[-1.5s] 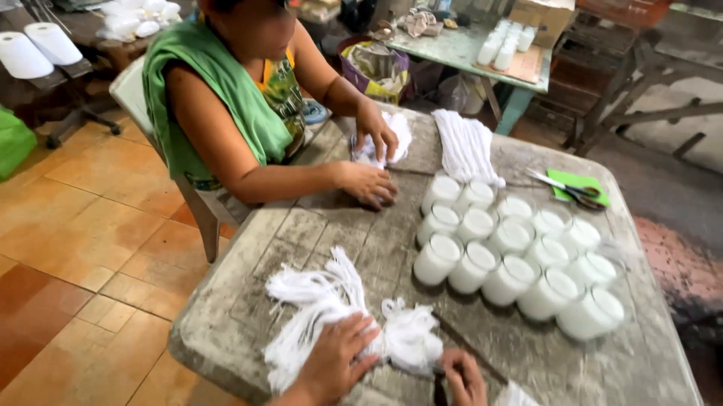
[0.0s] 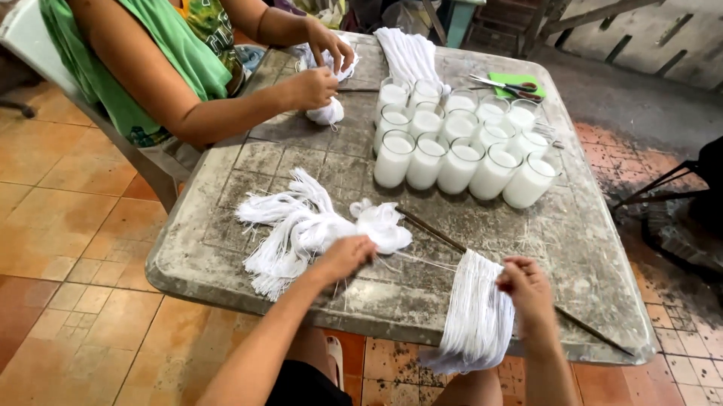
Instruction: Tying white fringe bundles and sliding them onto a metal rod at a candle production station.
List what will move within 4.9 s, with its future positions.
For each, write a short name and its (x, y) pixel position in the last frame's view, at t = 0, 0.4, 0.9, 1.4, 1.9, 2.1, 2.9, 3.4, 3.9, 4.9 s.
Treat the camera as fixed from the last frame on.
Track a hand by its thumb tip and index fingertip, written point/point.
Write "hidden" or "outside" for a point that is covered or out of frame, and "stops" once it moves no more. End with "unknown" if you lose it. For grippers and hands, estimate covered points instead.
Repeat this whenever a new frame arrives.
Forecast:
single white string: (427, 262) (425, 270) (383, 268) (366, 268) (381, 258) (383, 253) (372, 273) (372, 290) (378, 297) (371, 289)
left hand: (373, 248)/(369, 264) (380, 259)/(374, 275) (359, 264)/(357, 279) (339, 257)/(342, 249) (354, 257)/(348, 259) (362, 265)/(357, 265) (365, 272)/(368, 271) (377, 264)/(379, 257) (379, 271)/(376, 268) (356, 252)/(363, 251)
right hand: (507, 268)/(506, 263) (535, 283)/(534, 275) (402, 282)/(407, 290) (373, 282)/(383, 270) (384, 264)/(386, 262) (386, 261)/(393, 259) (387, 262)/(387, 266) (369, 279)/(373, 278) (370, 281)/(372, 282) (368, 285)/(369, 284)

